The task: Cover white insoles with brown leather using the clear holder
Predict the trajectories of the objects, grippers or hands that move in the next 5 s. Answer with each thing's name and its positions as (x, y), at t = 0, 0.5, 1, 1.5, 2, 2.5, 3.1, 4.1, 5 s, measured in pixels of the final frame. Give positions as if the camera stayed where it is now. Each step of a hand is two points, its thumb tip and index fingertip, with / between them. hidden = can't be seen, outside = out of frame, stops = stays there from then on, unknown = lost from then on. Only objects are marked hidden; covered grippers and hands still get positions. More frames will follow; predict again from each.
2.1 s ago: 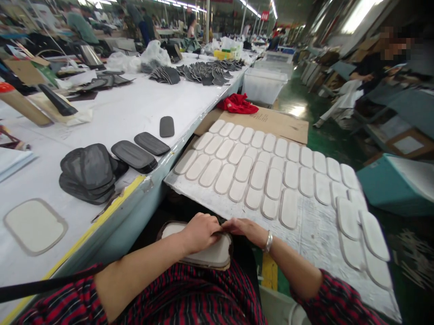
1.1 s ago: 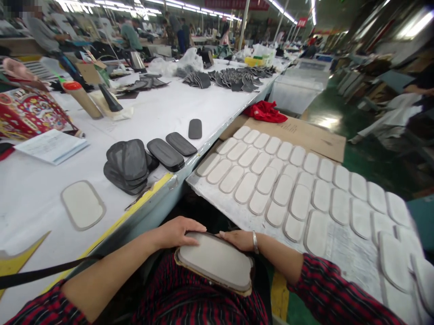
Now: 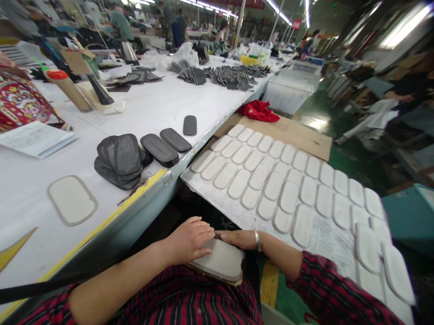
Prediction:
brown leather bag with white oval base insert: (212, 257) (210, 249) (208, 245) (201, 242) (194, 243) (203, 246) (201, 243) (193, 240) (202, 269)
yellow forked tool: (10, 252) (10, 252) (10, 252) (10, 252) (10, 252) (10, 252) (10, 252) (10, 252) (111, 256)
left hand: (211, 253)/(217, 236) (221, 299)/(224, 270) (227, 265)/(224, 266) (186, 260)/(177, 215) (186, 266)/(187, 236) (194, 265)/(196, 258) (194, 259)/(194, 248) (178, 262)/(177, 223) outside/(76, 311)
right hand: (222, 237)/(211, 232) (237, 292)/(230, 275) (236, 267)/(231, 262) (213, 276)/(219, 223) (201, 273)/(201, 233) (208, 267)/(211, 270) (208, 265)/(212, 233) (186, 252)/(195, 225) outside/(141, 293)

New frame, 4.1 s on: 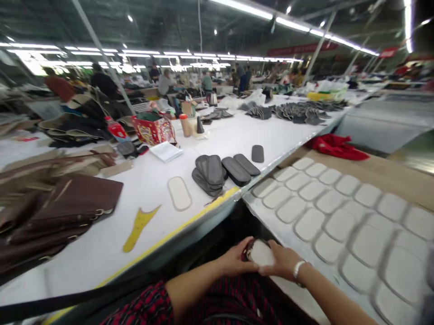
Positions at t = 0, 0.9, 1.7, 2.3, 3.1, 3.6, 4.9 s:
brown leather bag with white oval base insert: (270, 262) (301, 292) (290, 274) (287, 268) (294, 276) (291, 272) (285, 273)
yellow forked tool: (140, 225) (211, 248) outside (355, 317) outside outside (275, 237)
left hand: (258, 275)/(252, 238) (195, 287)/(203, 270) (315, 322)/(315, 275) outside/(323, 272) outside/(329, 277) outside/(334, 277) (240, 225)/(259, 235)
right hand: (260, 271)/(264, 247) outside/(243, 283) outside (342, 288)/(340, 303) (358, 311)/outside (346, 309)/outside (259, 226)/(266, 233)

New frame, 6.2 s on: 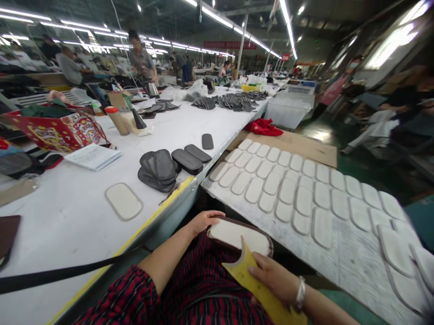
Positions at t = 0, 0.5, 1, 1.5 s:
yellow forked tool: (252, 277) (209, 258) (211, 253) (218, 265)
left hand: (220, 220)/(224, 215) (197, 210)/(215, 209) (210, 205)/(223, 213) (226, 219)/(226, 219)
right hand: (247, 264)/(244, 265) (211, 245)/(209, 250) (213, 240)/(211, 247) (216, 251)/(218, 255)

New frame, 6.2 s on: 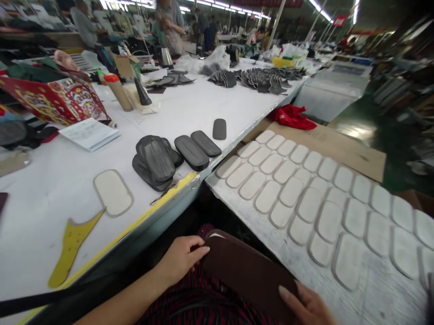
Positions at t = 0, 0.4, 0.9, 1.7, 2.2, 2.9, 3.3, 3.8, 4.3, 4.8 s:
brown leather bag with white oval base insert: (244, 260) (244, 260) (244, 260) (244, 260) (244, 260) (244, 260) (244, 260) (249, 268) (251, 262) (250, 267)
brown leather oval cover: (250, 274) (245, 266) (246, 268) (247, 270) (245, 264) (246, 266) (244, 262) (245, 264) (247, 270) (245, 263)
left hand: (209, 247)/(205, 256) (210, 241)/(201, 248) (212, 241)/(202, 247) (213, 242)/(202, 248) (212, 237)/(202, 247) (212, 239)/(202, 247) (218, 246)/(214, 241) (237, 283)/(237, 262) (238, 285)/(237, 259) (244, 290)/(242, 264)
right hand: (280, 289)/(268, 280) (273, 281)/(264, 280) (272, 278)/(265, 276) (275, 280)/(265, 275) (274, 275)/(266, 277) (274, 276)/(268, 280) (274, 275)/(269, 279) (275, 280)/(268, 281) (269, 285)/(267, 291) (283, 283)/(286, 301)

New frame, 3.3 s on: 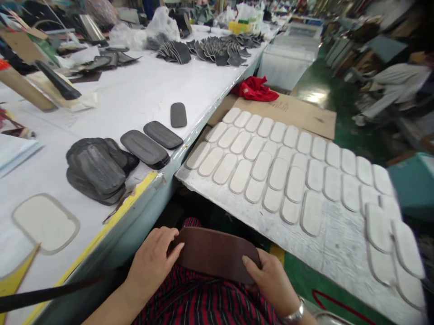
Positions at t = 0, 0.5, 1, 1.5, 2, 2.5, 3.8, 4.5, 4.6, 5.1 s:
brown leather bag with white oval base insert: (216, 258) (219, 259) (222, 251) (220, 257) (220, 257) (223, 263) (217, 261) (206, 262) (206, 262) (203, 264)
brown leather oval cover: (216, 253) (218, 254) (217, 261) (218, 252) (217, 252) (218, 254) (216, 253) (209, 254) (209, 254) (207, 257)
left hand: (186, 246)/(182, 242) (211, 275)/(209, 255) (212, 277)/(210, 250) (219, 279)/(215, 254) (231, 278)/(232, 258) (246, 284)/(254, 267) (189, 267)/(170, 237) (187, 280)/(178, 232) (189, 280)/(178, 232) (177, 255)/(173, 245)
right hand: (245, 256)/(242, 259) (246, 259)/(241, 261) (233, 273)/(232, 280) (255, 259)/(259, 274) (256, 261)/(260, 277) (263, 256)/(267, 274) (246, 248)/(246, 234) (201, 285)/(211, 237) (196, 283)/(206, 236) (192, 284)/(197, 239)

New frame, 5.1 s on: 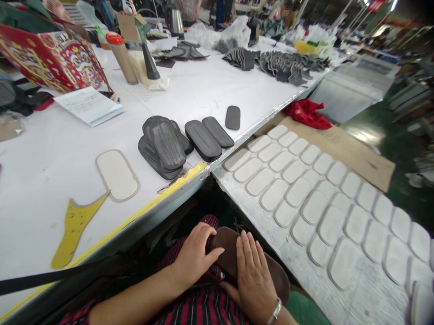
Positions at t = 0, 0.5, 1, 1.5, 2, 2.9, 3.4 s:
brown leather bag with white oval base insert: (247, 268) (258, 274) (250, 272) (248, 270) (251, 268) (251, 271) (226, 262)
brown leather oval cover: (247, 263) (257, 269) (250, 266) (247, 264) (251, 262) (252, 263) (226, 246)
left hand: (220, 249)/(217, 237) (237, 247)/(235, 244) (218, 259)/(212, 223) (222, 264)/(216, 226) (214, 249)/(218, 229) (222, 239)/(223, 225) (202, 222)/(213, 221)
right hand: (223, 281)/(237, 241) (223, 279)/(239, 240) (218, 278)/(235, 237) (213, 278)/(219, 236) (226, 279)/(222, 242) (268, 300)/(286, 263) (244, 306)/(275, 246)

